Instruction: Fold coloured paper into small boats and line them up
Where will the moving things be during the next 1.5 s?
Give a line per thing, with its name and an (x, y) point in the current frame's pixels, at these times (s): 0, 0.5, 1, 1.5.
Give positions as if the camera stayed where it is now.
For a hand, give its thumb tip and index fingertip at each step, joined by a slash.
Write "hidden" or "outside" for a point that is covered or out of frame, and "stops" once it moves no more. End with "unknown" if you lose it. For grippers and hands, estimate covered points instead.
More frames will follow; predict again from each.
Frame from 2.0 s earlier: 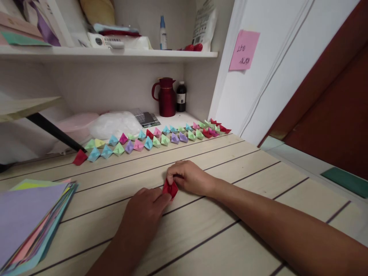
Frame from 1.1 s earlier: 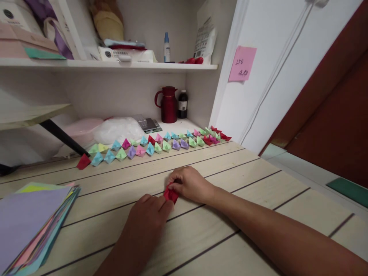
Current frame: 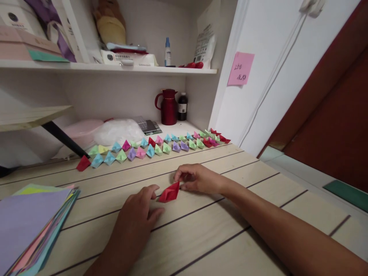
left hand: (157, 208)/(158, 190) (155, 199)/(154, 182) stops

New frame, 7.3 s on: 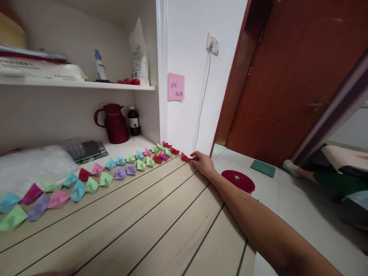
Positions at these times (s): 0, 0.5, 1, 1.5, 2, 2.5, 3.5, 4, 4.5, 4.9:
right hand: (192, 162)/(191, 158) (191, 162)/(191, 157) (191, 163)/(188, 158) outside outside outside outside (95, 246)/(103, 195) (113, 202)/(111, 205) outside/(80, 248)

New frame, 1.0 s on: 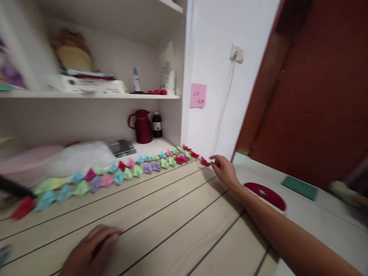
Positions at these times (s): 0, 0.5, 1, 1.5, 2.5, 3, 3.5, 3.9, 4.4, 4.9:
purple paper sheet: hidden hidden hidden hidden outside (107, 243) (113, 238) (127, 249) (138, 222) (119, 240)
left hand: (117, 236)/(124, 234) (96, 255)/(109, 251) outside unknown
right hand: (213, 165)/(209, 160) (134, 241)/(119, 241) (126, 243)/(116, 242) (125, 244)/(117, 241) (124, 240)/(115, 234) (147, 208)/(144, 179) (154, 184)/(149, 187) (131, 230)/(133, 211) (141, 211)/(142, 199) (162, 185)/(164, 168)

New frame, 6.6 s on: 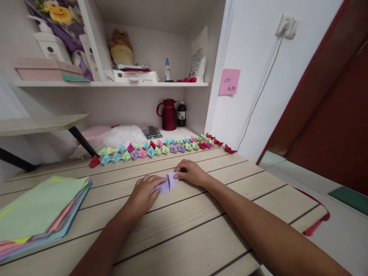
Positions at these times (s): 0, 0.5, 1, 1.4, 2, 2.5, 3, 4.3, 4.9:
purple paper sheet: (167, 183) (170, 180) (167, 182) (169, 180) (168, 171) (173, 182) (187, 188) (180, 183) (176, 183)
left hand: (160, 189)/(170, 180) (155, 190)/(173, 188) (157, 191)/(174, 189) (156, 184)/(167, 179) (163, 177)/(168, 175) (167, 175)/(169, 173) (170, 189)/(178, 186) (174, 197)/(179, 189) (172, 199)/(177, 183)
right hand: (174, 178)/(177, 175) (184, 166)/(183, 168) (172, 177)/(179, 175) (176, 171)/(175, 163) (171, 165)/(168, 165) (170, 173)/(171, 173) (178, 182)/(182, 182) (191, 186)/(182, 180) (180, 177)/(185, 176)

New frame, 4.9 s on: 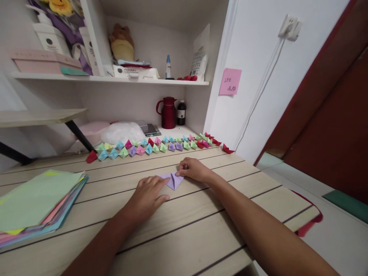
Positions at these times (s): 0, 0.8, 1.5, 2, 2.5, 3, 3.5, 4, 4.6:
purple paper sheet: (173, 181) (171, 181) (172, 182) (171, 164) (164, 167) (164, 169) (168, 169) (165, 172) (166, 172)
left hand: (167, 196)/(173, 180) (159, 196)/(179, 190) (157, 198)/(178, 196) (152, 171)/(149, 167) (162, 175)/(161, 174) (160, 173)/(160, 174) (157, 169)/(158, 172) (159, 172)/(157, 174) (158, 169)/(155, 181)
right hand: (176, 175)/(181, 174) (176, 175)/(174, 165) (172, 182)/(174, 177) (171, 161)/(177, 163) (165, 164)/(172, 165) (179, 151)/(163, 167) (165, 170)/(171, 170) (162, 171)/(166, 171) (173, 159)/(164, 157)

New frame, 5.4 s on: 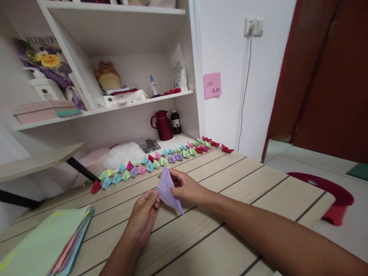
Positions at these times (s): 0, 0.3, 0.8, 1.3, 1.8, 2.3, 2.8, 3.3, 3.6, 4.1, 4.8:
purple paper sheet: (168, 192) (172, 194) (173, 203) (172, 209) (179, 207) (180, 208) (179, 204) (181, 196) (183, 194) (182, 198) (183, 203)
left hand: (160, 191)/(158, 202) (165, 196)/(165, 200) (165, 201)/(167, 204) (160, 204)/(166, 195) (165, 209)/(172, 200) (167, 208)/(172, 201) (162, 205)/(166, 200) (168, 209)/(178, 201) (168, 210)/(179, 202) (169, 208)/(178, 201) (168, 207)/(173, 192)
right hand: (169, 194)/(160, 181) (172, 194)/(167, 180) (175, 208)/(166, 191) (176, 206)/(171, 200) (181, 205)/(178, 199) (181, 205)/(179, 199) (183, 199)/(181, 195) (182, 196)/(177, 180) (185, 189)/(179, 178) (182, 197)/(178, 183) (192, 200)/(182, 199)

